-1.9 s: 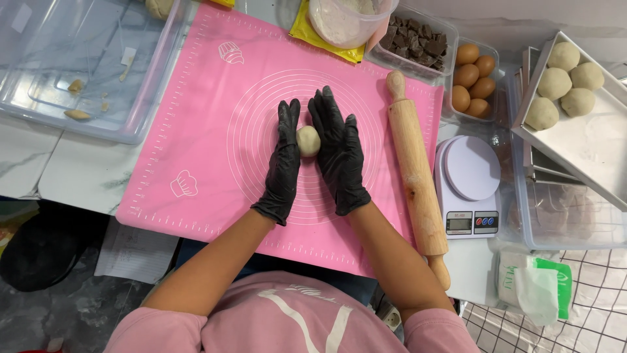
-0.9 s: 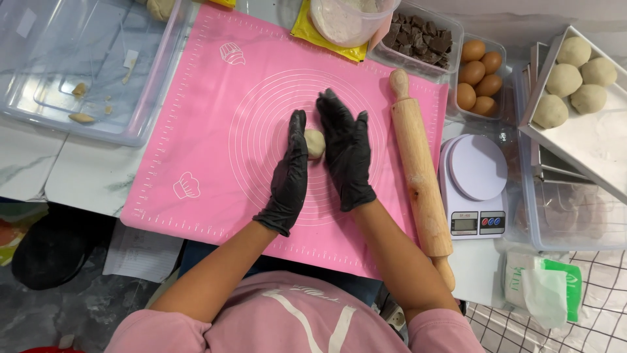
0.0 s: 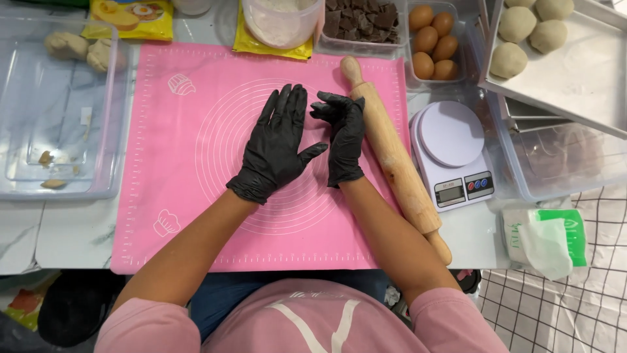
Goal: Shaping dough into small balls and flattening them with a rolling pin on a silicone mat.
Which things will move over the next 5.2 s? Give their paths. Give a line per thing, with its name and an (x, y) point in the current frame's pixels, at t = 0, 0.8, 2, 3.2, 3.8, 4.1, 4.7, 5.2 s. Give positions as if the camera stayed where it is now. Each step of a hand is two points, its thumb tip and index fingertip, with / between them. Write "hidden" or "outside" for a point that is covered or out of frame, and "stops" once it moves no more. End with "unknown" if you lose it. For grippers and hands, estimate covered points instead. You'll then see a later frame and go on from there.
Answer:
smooth round dough ball: hidden (280, 154) (287, 122) (286, 138) stops
left hand: (326, 147)/(304, 97) (269, 123)/(273, 107) (304, 128)/(294, 96) (293, 143)/(291, 106) (293, 150)/(292, 108) (290, 148)/(290, 105) (289, 152)/(283, 97) (294, 159)/(287, 118)
right hand: (360, 98)/(324, 94) (300, 120)/(290, 107) (278, 145)/(281, 97) (262, 161)/(268, 109) (264, 138)/(270, 107) (257, 147)/(268, 105) (264, 133)/(275, 109) (263, 129)/(263, 103)

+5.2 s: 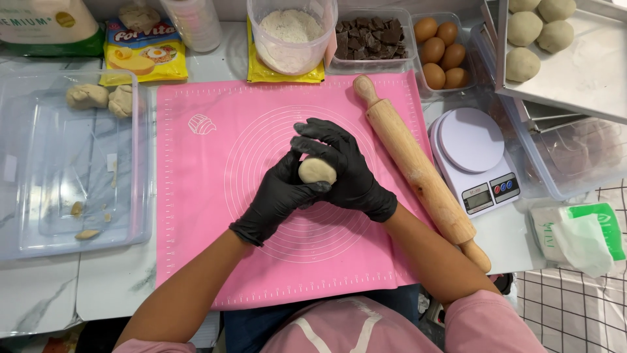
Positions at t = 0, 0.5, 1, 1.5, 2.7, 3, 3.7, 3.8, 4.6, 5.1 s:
left hand: (323, 187)/(309, 146) (321, 175)/(319, 163) (309, 165)/(307, 161) (317, 177)/(310, 149) (314, 162)/(311, 145) (320, 176)/(316, 156) (311, 163)/(307, 147) (314, 164)/(310, 148) (322, 172)/(314, 148) (318, 178)/(310, 152)
right hand: (296, 165)/(292, 139) (297, 165)/(298, 141) (294, 169)/(299, 139) (293, 172)/(289, 144) (288, 176)/(298, 138) (294, 163)/(294, 141) (284, 181)/(298, 138) (289, 176)/(301, 138) (304, 155)/(293, 131) (290, 168)/(291, 141)

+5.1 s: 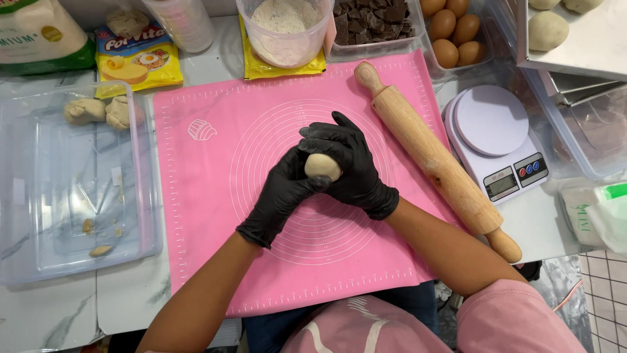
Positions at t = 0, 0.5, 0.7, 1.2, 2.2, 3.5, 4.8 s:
smooth round dough ball: (322, 168) (320, 169) (321, 168) (322, 171) (512, 60) (581, 38) (581, 38)
lumpy piece of dough: (84, 111) (84, 111) (84, 111) (84, 111) (84, 111) (84, 111) (69, 104)
left hand: (327, 178)/(318, 150) (331, 184)/(318, 142) (329, 180)/(316, 139) (328, 178)/(308, 124) (317, 163)/(316, 131) (327, 173)/(335, 149) (74, 99)/(59, 95)
right hand: (297, 173)/(295, 144) (305, 161)/(294, 141) (305, 151)/(296, 133) (298, 166)/(296, 141) (480, 71)/(533, 24) (523, 25)/(530, 6) (316, 154)/(315, 149)

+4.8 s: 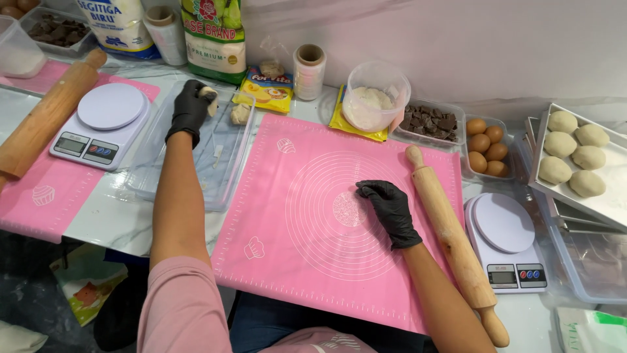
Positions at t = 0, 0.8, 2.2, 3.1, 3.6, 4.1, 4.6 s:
lumpy piece of dough: (208, 97) (357, 206) (342, 194) (339, 177) (342, 196) (345, 198) (349, 201)
left hand: (214, 95)/(207, 90) (359, 218)/(364, 195) (323, 171)/(327, 152) stops
right hand: (361, 189)/(361, 185) (388, 178)/(383, 175) (340, 203)/(339, 182) (334, 172)/(336, 181) (332, 175)/(339, 180) (328, 197)/(337, 197) (350, 191)/(342, 189)

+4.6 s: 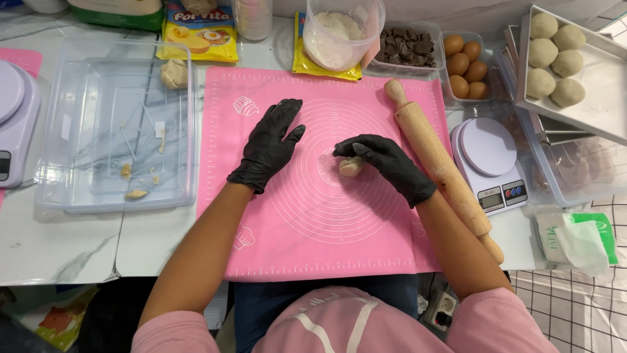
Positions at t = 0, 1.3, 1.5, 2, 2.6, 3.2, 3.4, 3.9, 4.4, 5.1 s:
lumpy piece of dough: (351, 167) (340, 149) (339, 146) (323, 167) (358, 148) (339, 160) (334, 160) hidden hidden (343, 167)
right hand: (344, 150)/(333, 149) (320, 151)/(333, 152) (331, 150)/(333, 136) (313, 167)/(306, 156) (336, 145)/(333, 139) (357, 126)/(331, 113) (325, 154)/(320, 124) (324, 165)/(318, 133) (316, 177)/(306, 152) (336, 179)/(322, 152)

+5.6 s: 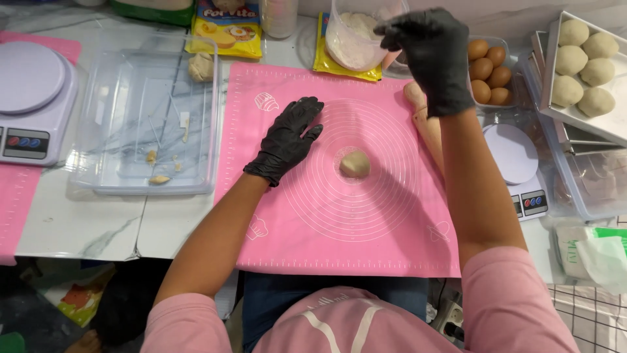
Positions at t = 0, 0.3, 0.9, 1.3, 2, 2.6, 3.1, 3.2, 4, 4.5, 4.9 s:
left hand: (319, 127)/(320, 104) (315, 122)/(319, 102) (318, 121)/(322, 102) (319, 123)/(322, 104) (317, 122)/(321, 105) (318, 121)/(319, 105) (310, 118)/(318, 105) (309, 116)/(317, 106) (306, 109)/(310, 113) stops
right hand: (380, 32)/(376, 30) (352, 19)/(349, 19) (357, 33)/(356, 29) (368, 17)/(363, 14) outside (468, 33)/(473, 54) (424, 101)/(401, 102) (426, 105)/(400, 105) (383, 141)/(375, 140) (388, 139)/(372, 149) (372, 150)/(364, 157)

